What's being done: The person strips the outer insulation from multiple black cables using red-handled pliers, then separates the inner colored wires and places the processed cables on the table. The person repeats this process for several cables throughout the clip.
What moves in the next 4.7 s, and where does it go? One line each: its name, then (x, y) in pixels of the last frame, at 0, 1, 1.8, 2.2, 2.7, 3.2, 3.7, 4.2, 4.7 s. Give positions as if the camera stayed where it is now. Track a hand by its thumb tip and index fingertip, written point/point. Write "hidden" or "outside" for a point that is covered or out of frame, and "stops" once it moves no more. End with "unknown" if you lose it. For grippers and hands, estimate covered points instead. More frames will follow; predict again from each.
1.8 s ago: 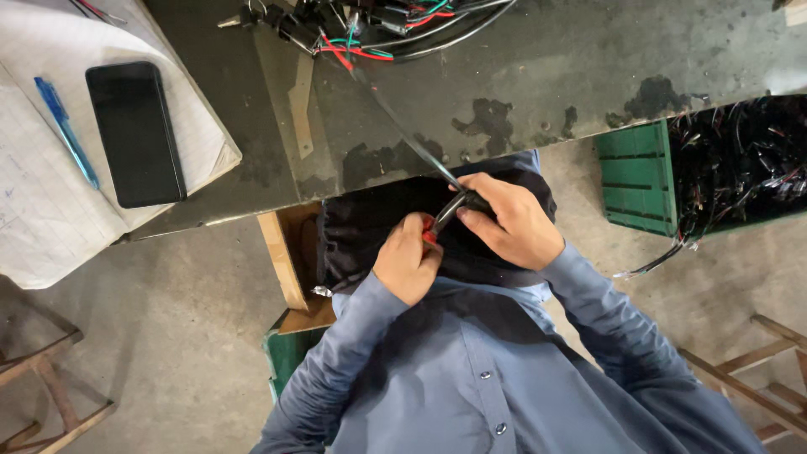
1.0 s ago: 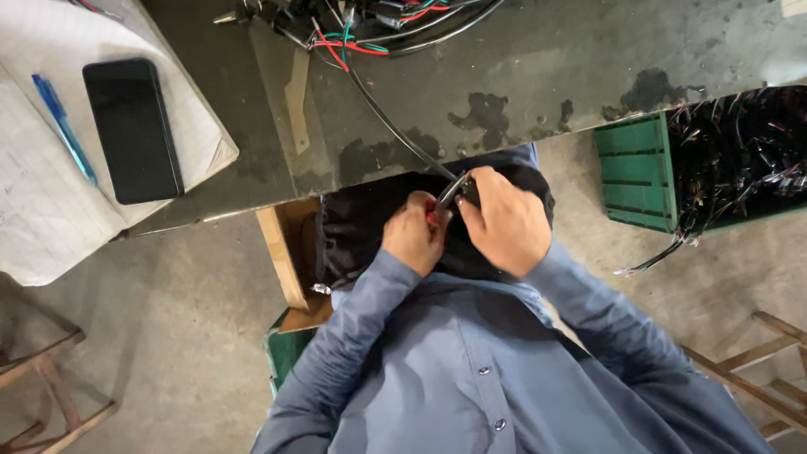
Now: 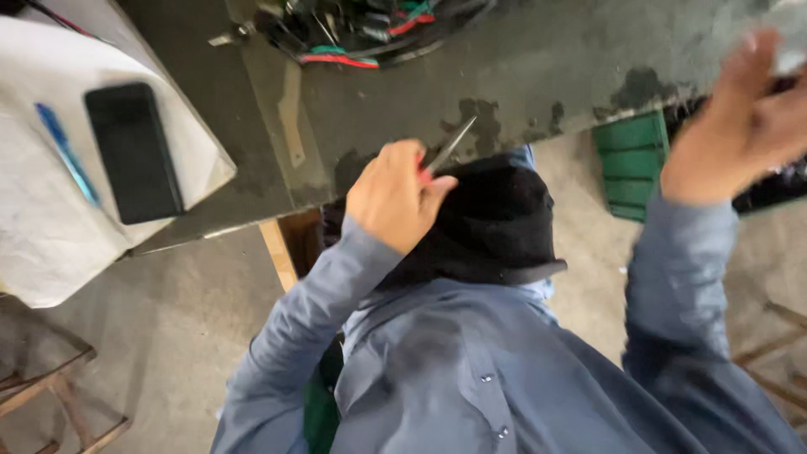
red-handled pliers: (431, 165) (436, 82) stops
black cable with key switch: hidden (373, 138) (483, 198) (399, 121) (344, 198) (318, 236) (409, 150) (334, 162) (344, 145)
left hand: (439, 188)/(420, 164) (416, 143)/(429, 126) (468, 218)/(466, 225) (388, 171)/(418, 177) (394, 183)/(423, 182) (369, 224)/(395, 209) (405, 207)/(427, 216) (438, 217)/(427, 189) (432, 224)/(419, 191)
right hand: (722, 68)/(770, 50) (416, 229)/(405, 223) (544, 116)/(506, 126) (427, 253)/(418, 229) (419, 225)/(427, 196) (441, 202)/(417, 191) (510, 193)/(451, 131) (440, 235)/(438, 217) (446, 238)/(437, 227)

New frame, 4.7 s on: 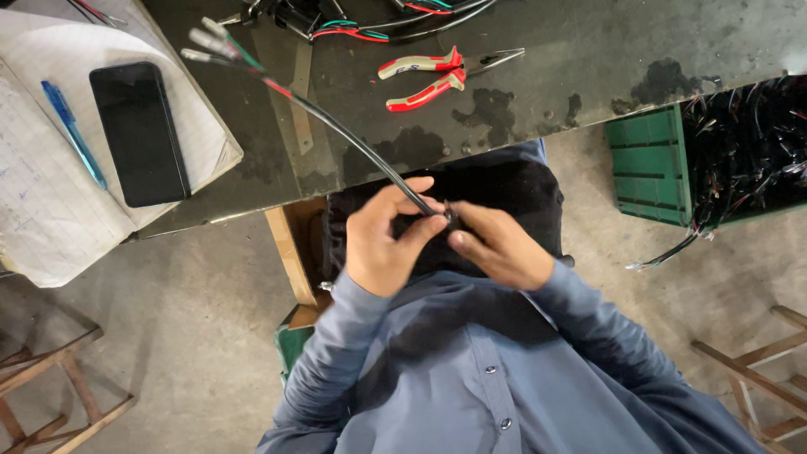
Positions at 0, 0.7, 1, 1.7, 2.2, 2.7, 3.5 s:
red-handled pliers: (448, 73) (448, 73) (448, 73) (448, 73) (448, 73) (442, 225) (432, 214)
black cable with key switch: (351, 137) (342, 149) (308, 200) (344, 220) (353, 193) (430, 97) (386, 130)
left hand: (439, 221)/(426, 186) (438, 232)/(418, 180) (435, 227)/(404, 195) (451, 219)/(458, 201) (471, 235)/(475, 226) (459, 256)/(439, 242) (435, 231)/(424, 214)
right hand: (452, 235)/(442, 223) (451, 244)/(446, 209) (441, 240)/(448, 201) (454, 226)/(458, 205) (477, 237)/(460, 240) (505, 210)/(494, 186) (465, 208)/(461, 184)

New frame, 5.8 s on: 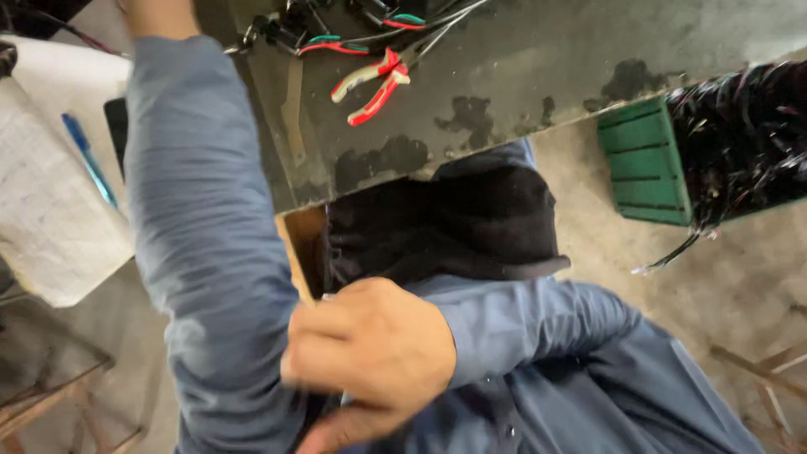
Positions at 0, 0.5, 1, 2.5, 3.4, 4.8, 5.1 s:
red-handled pliers: (388, 74) (388, 74) (388, 74) (388, 74) (388, 74) (433, 244) (450, 212)
black cable with key switch: hidden hidden hidden (346, 144) (375, 133) (428, 117) (398, 148)
right hand: outside/(301, 397) (357, 353)/(365, 331) (481, 186)/(478, 181) (424, 234)/(423, 209) (433, 226)/(431, 197) (480, 210)/(473, 187) (478, 228)/(461, 197)

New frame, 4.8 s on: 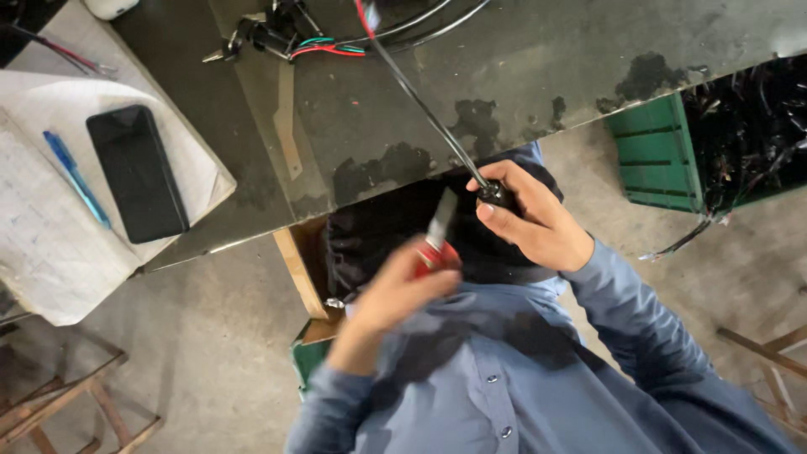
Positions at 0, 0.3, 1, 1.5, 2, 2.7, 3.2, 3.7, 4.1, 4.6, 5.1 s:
red-handled pliers: (434, 247) (453, 212) (430, 222) (435, 221) (439, 220) (402, 67) stops
black cable with key switch: (422, 108) (392, 145) (367, 146) (362, 147) (365, 179) hidden hidden hidden hidden hidden hidden
black cable with key switch: (376, 52) (376, 52) (376, 52) (376, 52) (376, 52) hidden hidden (506, 170) (390, 126) (382, 150) (460, 169)
left hand: (453, 260)/(445, 244) (463, 222)/(452, 204) (436, 231)/(419, 231) (449, 229)/(437, 217) (450, 233)/(438, 213) (376, 14)/outside outside (460, 216)/(461, 199) (381, 176)/(410, 195) (353, 214)/(385, 221) (423, 202)/(432, 226)
right hand: (482, 207)/(474, 181) (480, 227)/(462, 194) (454, 203)/(447, 176) (450, 217)/(459, 192) (466, 235)/(473, 211) (516, 133)/(569, 83) (442, 179)/(452, 134) (542, 114)/(506, 137) (433, 246)/(427, 215) (417, 228)/(423, 195) (453, 154)/(454, 140)

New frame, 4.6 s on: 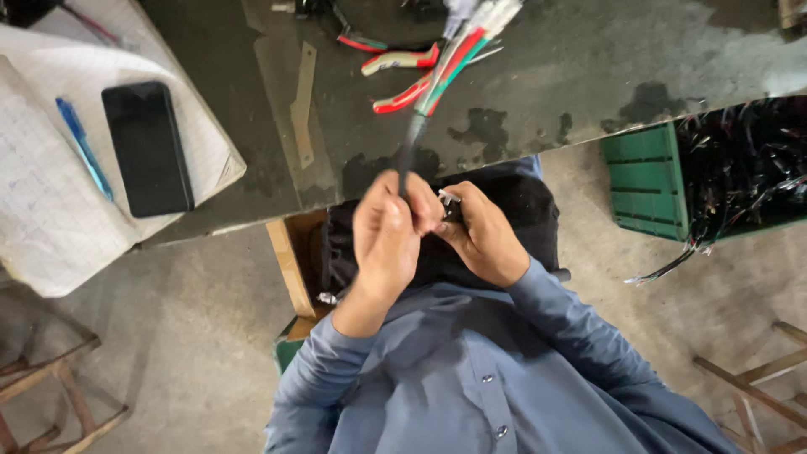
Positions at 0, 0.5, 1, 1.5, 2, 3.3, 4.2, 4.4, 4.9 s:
red-handled pliers: (424, 72) (424, 72) (424, 72) (424, 72) (424, 72) (441, 251) (440, 235) (442, 237) (453, 238)
black cable with key switch: (407, 149) (483, 174) (399, 128) (400, 152) (400, 150) (456, 103) (404, 135) (404, 133) (368, 208)
left hand: (381, 206)/(409, 217) (444, 203)/(449, 228) (436, 206)/(421, 179) (439, 218)/(423, 193) (444, 231)/(432, 193) (458, 267)/(450, 244) (446, 243)/(433, 232) (450, 245)/(436, 231) (463, 239)/(460, 212)
right hand: (431, 229)/(440, 198) (482, 158)/(482, 145) (444, 224)/(442, 199) (439, 237)/(441, 209) (443, 234)/(447, 206) (499, 219)/(498, 192) (470, 219)/(467, 196) (476, 218)/(477, 190) (486, 273)/(484, 245)

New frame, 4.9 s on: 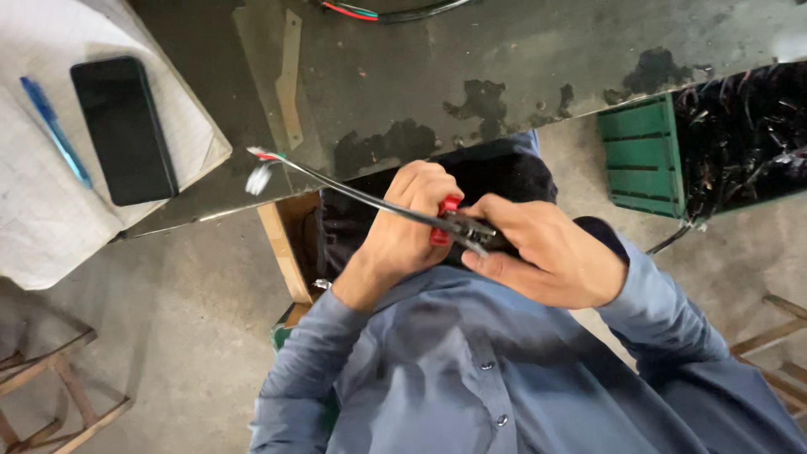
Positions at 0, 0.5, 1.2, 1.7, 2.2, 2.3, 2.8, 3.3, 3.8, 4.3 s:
red-handled pliers: (446, 223) (425, 215) (443, 54) (443, 54) (443, 54) (443, 54) (443, 54) (443, 54) (443, 54) (435, 146)
black cable with key switch: (391, 16) (391, 16) outside (498, 197) (321, 159) (367, 125) (354, 132) (354, 145) (380, 156) (481, 72)
left hand: (457, 224)/(453, 195) (437, 216)/(420, 202) (435, 64)/(438, 76) (478, 221)/(471, 218) (356, 200)/(396, 215) (398, 188)/(417, 185) (434, 209)/(425, 184) (460, 217)/(462, 189) (459, 222)/(465, 210) (443, 167)/(431, 145)
right hand: (480, 259)/(478, 229) (532, 163)/(535, 136) (484, 178)/(483, 158) (565, 116)/(521, 129) (433, 235)/(437, 213) (437, 229)/(441, 205) (447, 221)/(442, 190) (451, 217)/(450, 191) (466, 229)/(462, 228) (497, 187)/(500, 162)

